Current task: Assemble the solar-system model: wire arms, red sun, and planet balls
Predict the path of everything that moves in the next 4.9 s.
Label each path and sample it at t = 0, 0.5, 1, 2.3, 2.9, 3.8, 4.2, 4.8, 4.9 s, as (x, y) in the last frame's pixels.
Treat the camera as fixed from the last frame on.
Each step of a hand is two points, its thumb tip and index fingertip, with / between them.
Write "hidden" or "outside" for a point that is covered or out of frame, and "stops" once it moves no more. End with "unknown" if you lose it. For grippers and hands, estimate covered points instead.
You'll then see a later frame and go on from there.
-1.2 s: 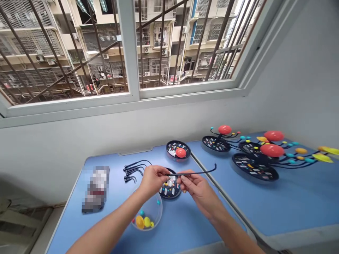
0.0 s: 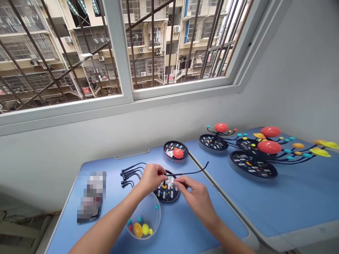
longest black wire arm: (190, 173) (191, 172) (193, 171) (195, 180) (196, 180) (196, 179) (197, 182) (199, 191) (199, 191)
left hand: (167, 178)/(168, 177) (166, 180)/(167, 176) (166, 181)/(166, 183) (165, 178)/(168, 178) (162, 181)/(168, 180) (166, 181)/(168, 185) (163, 176)/(167, 172) (165, 176)/(171, 175) (165, 175)/(171, 176)
right hand: (173, 181)/(174, 186) (170, 173)/(169, 179) (173, 171)/(170, 177) (171, 175)/(169, 182) (172, 173)/(169, 180) (173, 173)/(169, 177) (173, 175)/(170, 179) (174, 177)/(171, 183) (173, 176)/(171, 182)

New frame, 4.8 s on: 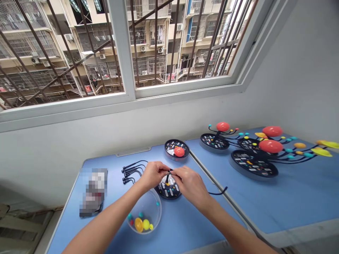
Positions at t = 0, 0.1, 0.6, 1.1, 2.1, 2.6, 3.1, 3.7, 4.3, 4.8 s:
longest black wire arm: (200, 188) (200, 188) (201, 191) (200, 188) (207, 179) (204, 184) (204, 187) (205, 189) (203, 188) (203, 186)
left hand: (167, 173)/(173, 172) (167, 172)/(172, 173) (167, 173)/(171, 173) (166, 174)/(172, 173) (165, 178)/(168, 181) (168, 177)/(170, 181) (168, 177)/(171, 182) (168, 178)/(171, 178) (169, 173)/(174, 174) (171, 178)/(174, 172)
right hand: (175, 174)/(172, 180) (175, 173)/(172, 179) (174, 174)/(172, 181) (172, 174)/(172, 180) (176, 167)/(175, 172) (174, 172)/(174, 177) (174, 173)/(173, 179) (174, 174)/(173, 179) (174, 174)/(175, 181) (174, 173)/(174, 178)

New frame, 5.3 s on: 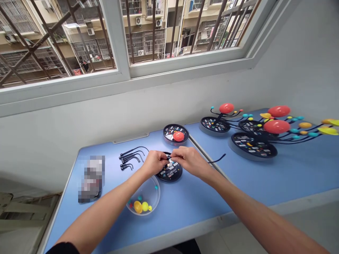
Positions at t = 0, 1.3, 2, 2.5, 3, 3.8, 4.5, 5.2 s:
longest black wire arm: (201, 162) (193, 158) (194, 162) (191, 163) (198, 157) stops
second-longest black wire arm: (135, 148) (135, 148) (135, 148) (137, 148) (150, 135) (197, 157) (194, 155) (192, 154)
left hand: (167, 162)/(167, 167) (167, 162)/(169, 163) (131, 152)/(132, 153) (120, 155)/(123, 154) (137, 148)/(139, 148) (168, 160)/(170, 158) stops
right hand: (173, 158)/(173, 163) (172, 163)/(172, 168) (169, 164)/(169, 168) (168, 165)/(166, 168) (181, 158)/(179, 154) (176, 154)/(174, 160) (175, 154)/(173, 160) (171, 155)/(170, 161)

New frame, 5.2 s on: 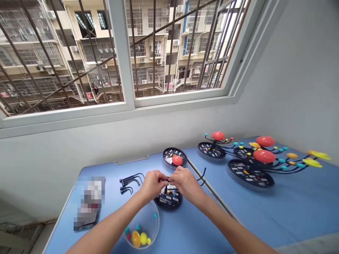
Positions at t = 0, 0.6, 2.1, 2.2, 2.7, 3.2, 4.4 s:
second-longest black wire arm: (191, 180) (187, 179) (185, 165) (184, 162) (185, 170) (179, 169) (175, 151)
medium black wire arm: (132, 176) (132, 176) (132, 176) (132, 176) (132, 176) (132, 176) (176, 171)
left hand: (166, 183)/(170, 182) (166, 185)/(169, 182) (163, 189)/(167, 185) (163, 187)/(168, 187) (163, 190)/(168, 194) (146, 187)/(150, 187) (165, 186)/(167, 184)
right hand: (171, 179)/(170, 186) (170, 180)/(168, 184) (167, 179)/(168, 185) (166, 178)/(168, 184) (166, 184)/(169, 187) (167, 188)/(166, 193) (168, 167)/(169, 175)

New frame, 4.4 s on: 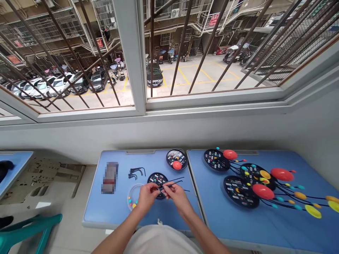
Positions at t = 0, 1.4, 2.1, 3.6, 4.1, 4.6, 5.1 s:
medium black wire arm: (171, 184) (175, 179) (175, 179) (178, 179) stops
shorter black wire arm: (138, 169) (138, 169) (138, 169) (144, 166) (168, 186) (167, 179) (167, 178)
left hand: (159, 191)/(161, 189) (159, 185)/(161, 186) (158, 185)/(161, 188) (139, 171)/(141, 172) (161, 195)/(163, 193) (159, 185)/(163, 184) (159, 184)/(162, 187)
right hand: (163, 185)/(164, 186) (165, 190)/(167, 194) (162, 182)/(160, 184) (165, 192)/(165, 193) (164, 185)/(164, 187) (163, 177)/(162, 176) (162, 176)/(161, 176)

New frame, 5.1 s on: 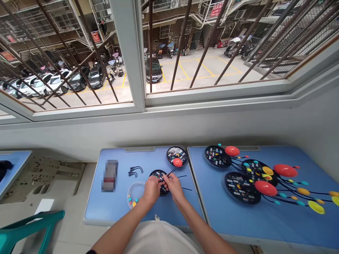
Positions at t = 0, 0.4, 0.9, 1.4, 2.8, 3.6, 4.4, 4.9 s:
short black wire arm: (137, 168) (137, 168) (137, 168) (137, 168) (144, 166) (166, 180) stops
left hand: (159, 182)/(163, 184) (160, 182)/(162, 184) (160, 182)/(163, 182) (160, 183)/(164, 182) (141, 172)/(142, 173) (159, 183)/(164, 183) stops
right hand: (163, 174)/(162, 173) (164, 173)/(163, 172) (163, 174)/(162, 173) (163, 174)/(163, 173) (165, 188)/(167, 191) (166, 177)/(165, 179) (166, 176)/(164, 177) (164, 178)/(166, 182)

